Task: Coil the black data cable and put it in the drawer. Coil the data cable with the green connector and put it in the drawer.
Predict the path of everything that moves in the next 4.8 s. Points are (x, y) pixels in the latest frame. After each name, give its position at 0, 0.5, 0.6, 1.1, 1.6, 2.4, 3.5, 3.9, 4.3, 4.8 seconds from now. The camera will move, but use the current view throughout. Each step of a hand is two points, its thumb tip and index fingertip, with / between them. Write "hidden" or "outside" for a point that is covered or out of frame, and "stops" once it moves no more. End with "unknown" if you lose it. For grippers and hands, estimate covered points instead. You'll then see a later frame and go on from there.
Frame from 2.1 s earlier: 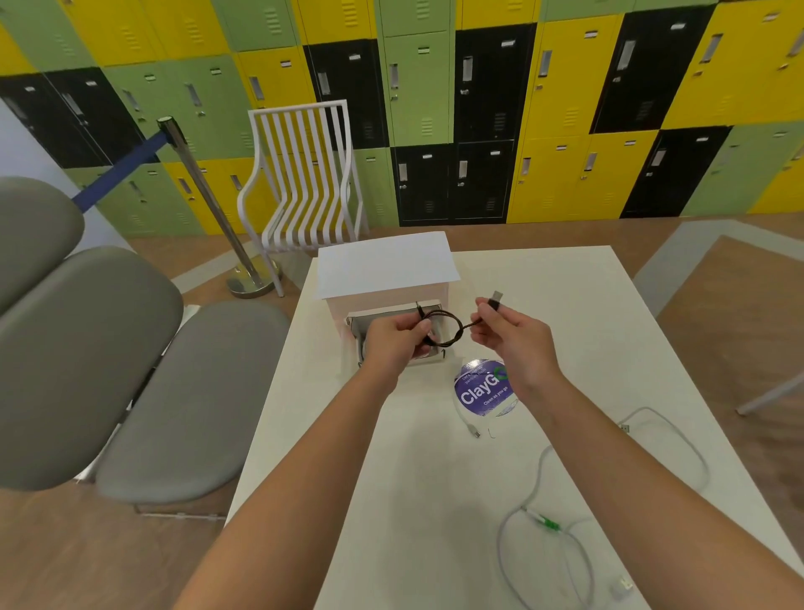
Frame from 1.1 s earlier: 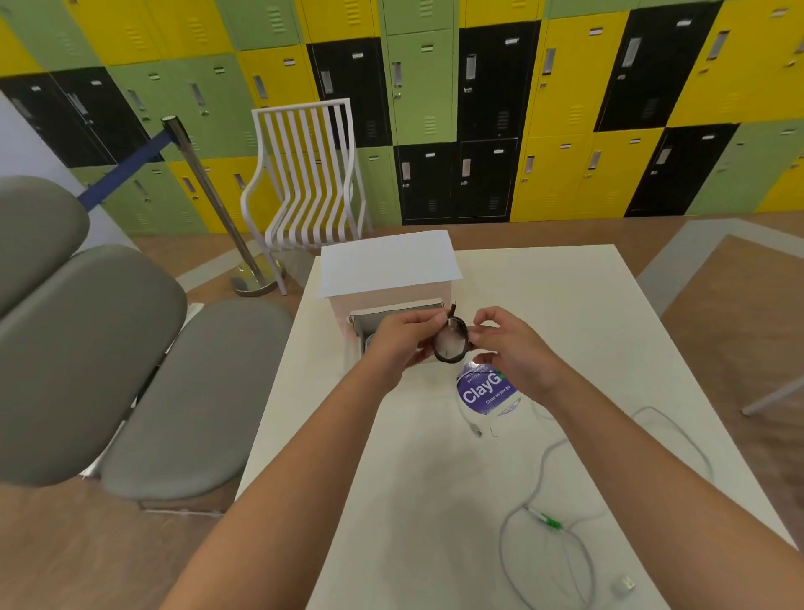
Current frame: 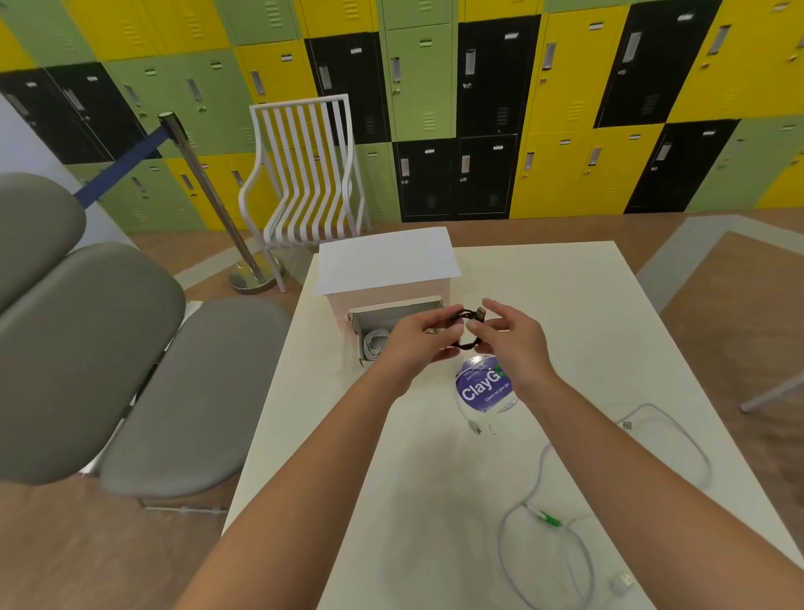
black data cable: (467, 328) (452, 345) (451, 348) (436, 343) (434, 346) (422, 356) (391, 337) (391, 336) (385, 343) (385, 343)
left hand: (463, 329)/(462, 310) (448, 340)/(453, 329) (451, 337)/(453, 331) (436, 335)/(438, 328) (431, 335)/(438, 323) (413, 348)/(417, 339) (386, 347)/(382, 330) (391, 344)/(381, 329) (449, 357)/(448, 359) (524, 504)/(503, 492)
right hand: (470, 320)/(481, 303) (458, 339)/(462, 338) (455, 340)/(460, 337) (442, 336)/(446, 333) (438, 337)/(449, 335) (427, 343)/(431, 342) (397, 336)/(397, 333) (409, 332)/(407, 332) (471, 367)/(473, 375) (541, 487)/(538, 482)

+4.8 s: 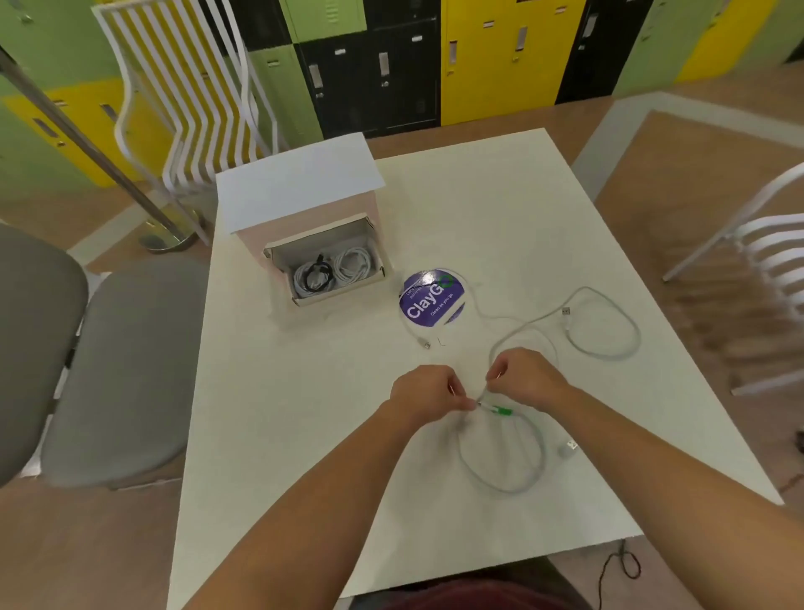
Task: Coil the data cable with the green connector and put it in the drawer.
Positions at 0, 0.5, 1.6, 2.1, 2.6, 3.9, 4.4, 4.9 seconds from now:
grey data cable with green connector: (498, 406) (483, 386) (382, 314) (363, 257) (363, 243) (356, 207) (354, 229) (372, 226)
left hand: (478, 404)/(458, 398) (437, 394)/(438, 386) (359, 287)/(388, 306) (352, 225)/(362, 255) (344, 184)/(373, 180) (340, 174)/(367, 163) (343, 173)/(358, 162) (356, 212)/(376, 231)
right hand: (492, 385)/(490, 382) (486, 396)/(491, 389) (402, 278)/(400, 285) (360, 254)/(363, 245) (361, 255)/(355, 254) (389, 217)/(395, 231) (378, 250)/(376, 255) (375, 223)/(385, 215)

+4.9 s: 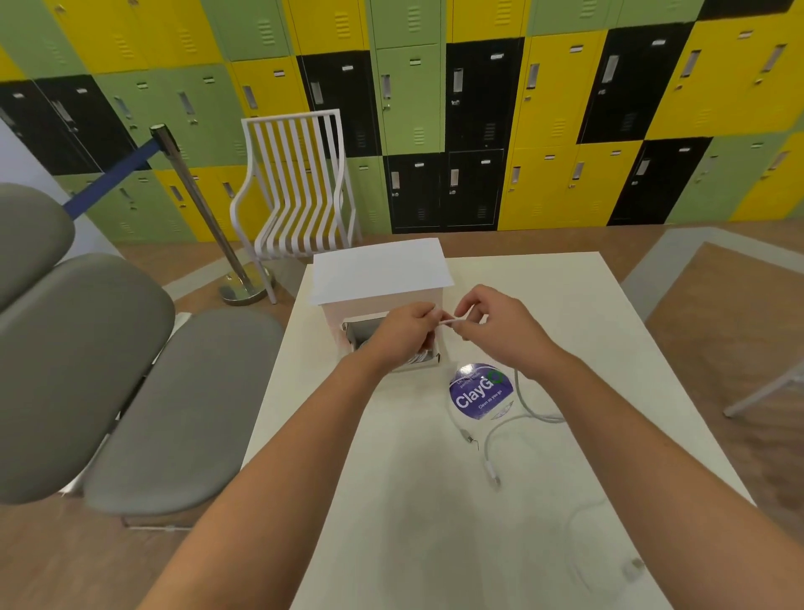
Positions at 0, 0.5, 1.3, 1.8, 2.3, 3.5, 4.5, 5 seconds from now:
grey data cable with green connector: (447, 322) (438, 298) (434, 320) (457, 338) (449, 327) (488, 345) (462, 348) (462, 357)
left hand: (435, 308)/(448, 326) (417, 276)/(440, 284) (437, 272)/(461, 268) (446, 330)/(460, 346) (426, 308)/(440, 320) (473, 320)/(487, 337) (441, 329)/(461, 341) (437, 339)/(454, 352)
right hand: (451, 320)/(460, 315) (475, 285)/(472, 299) (446, 345)/(454, 356) (481, 337)/(481, 327) (499, 369)/(491, 368) (498, 406)/(490, 388) (506, 386)/(502, 401) (531, 374)/(525, 380)

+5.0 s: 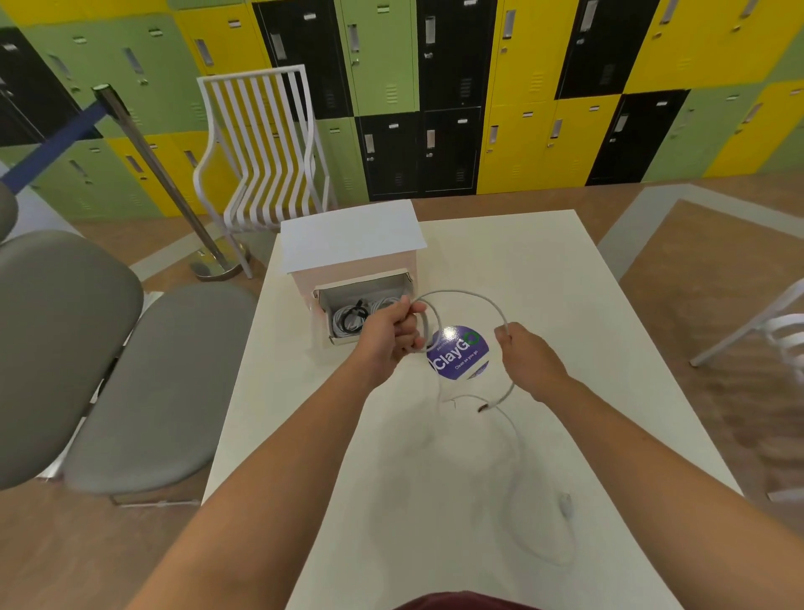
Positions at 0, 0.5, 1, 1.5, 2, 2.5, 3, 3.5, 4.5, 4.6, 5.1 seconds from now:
grey data cable with green connector: (435, 318) (432, 311) (439, 310) (434, 321) (436, 325) (438, 315) (438, 310) (439, 306) (437, 294) (436, 293) (444, 285)
left hand: (408, 301)/(425, 313) (409, 288)/(416, 303) (421, 282)/(423, 297) (424, 292)/(424, 311) (426, 287)/(435, 312) (435, 305)/(438, 301) (437, 296)/(435, 294) (435, 290)/(433, 292) (419, 272)/(436, 279) (418, 271)/(435, 278) (420, 280)/(427, 278)
right hand: (504, 332)/(498, 339) (485, 288)/(504, 266) (464, 283)/(447, 283) (449, 293)/(442, 319) (450, 304)/(444, 320) (458, 295)/(448, 311) (459, 289)/(448, 306) (459, 287)/(448, 306) (459, 268)/(451, 283) (447, 283)/(446, 295) (465, 276)/(455, 289)

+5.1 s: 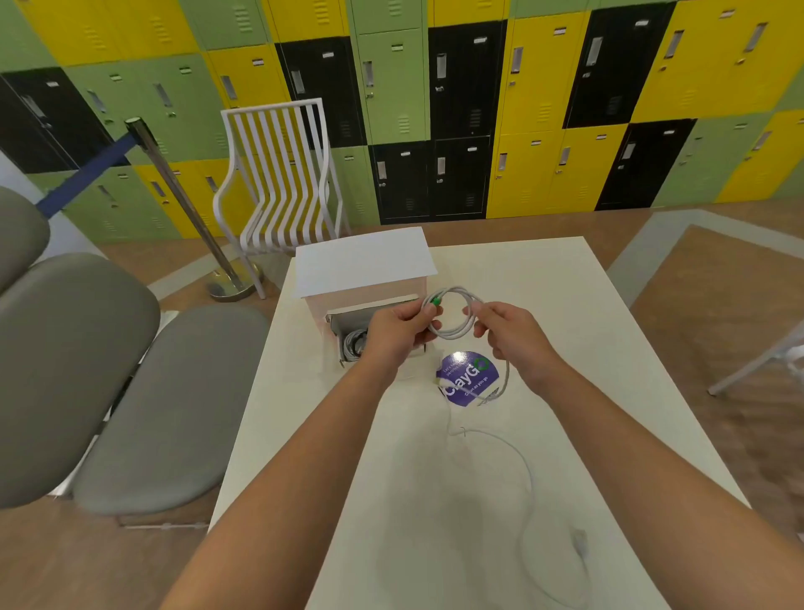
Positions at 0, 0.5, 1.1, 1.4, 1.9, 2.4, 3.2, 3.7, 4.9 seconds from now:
grey data cable with green connector: (454, 313) (437, 293) (448, 308) (456, 307) (453, 310) (446, 307) (430, 281) (433, 285) (436, 286)
left hand: (431, 307)/(438, 305) (415, 295)/(421, 292) (427, 309)/(429, 310) (435, 311)/(442, 311) (432, 308)/(433, 308) (424, 305)/(420, 299) (410, 285)/(409, 278) (415, 292)/(414, 285) (421, 292)/(421, 283)
right hand: (474, 304)/(465, 316) (466, 389)/(469, 385) (488, 332)/(491, 325) (488, 331)/(490, 323) (462, 310)/(456, 312) (439, 347)/(443, 327) (464, 381)/(450, 371) (435, 325)/(433, 320) (453, 350)/(441, 339)

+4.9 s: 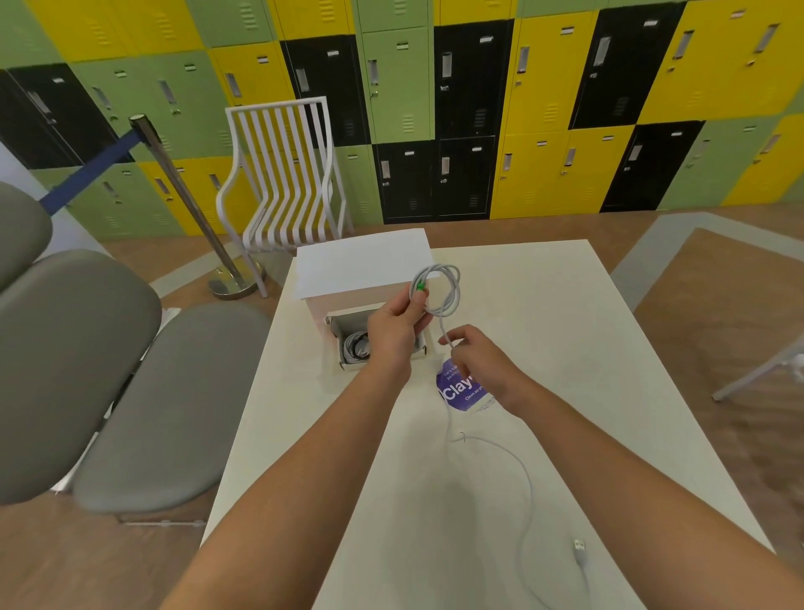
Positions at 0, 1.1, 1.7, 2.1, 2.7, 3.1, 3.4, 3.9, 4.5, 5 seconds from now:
grey data cable with green connector: (437, 291) (442, 293) (442, 316) (430, 301) (430, 311) (421, 318) (425, 327) (453, 333) (459, 326) (453, 319)
left hand: (422, 297)/(422, 287) (427, 300)/(434, 289) (434, 323)/(433, 328) (419, 315)/(424, 312) (442, 332)/(433, 328) (422, 339)/(412, 338) (425, 347)/(419, 343) (452, 354)/(442, 347) (458, 344)/(448, 340) (454, 339)/(446, 334)
right hand: (454, 355)/(442, 344) (454, 304)/(443, 317) (456, 309)/(456, 322) (451, 311)/(452, 314) (451, 317)/(456, 333) (471, 331)/(475, 327) (510, 325)/(508, 313) (513, 314)/(512, 315) (515, 319)/(515, 324) (477, 313)/(460, 315)

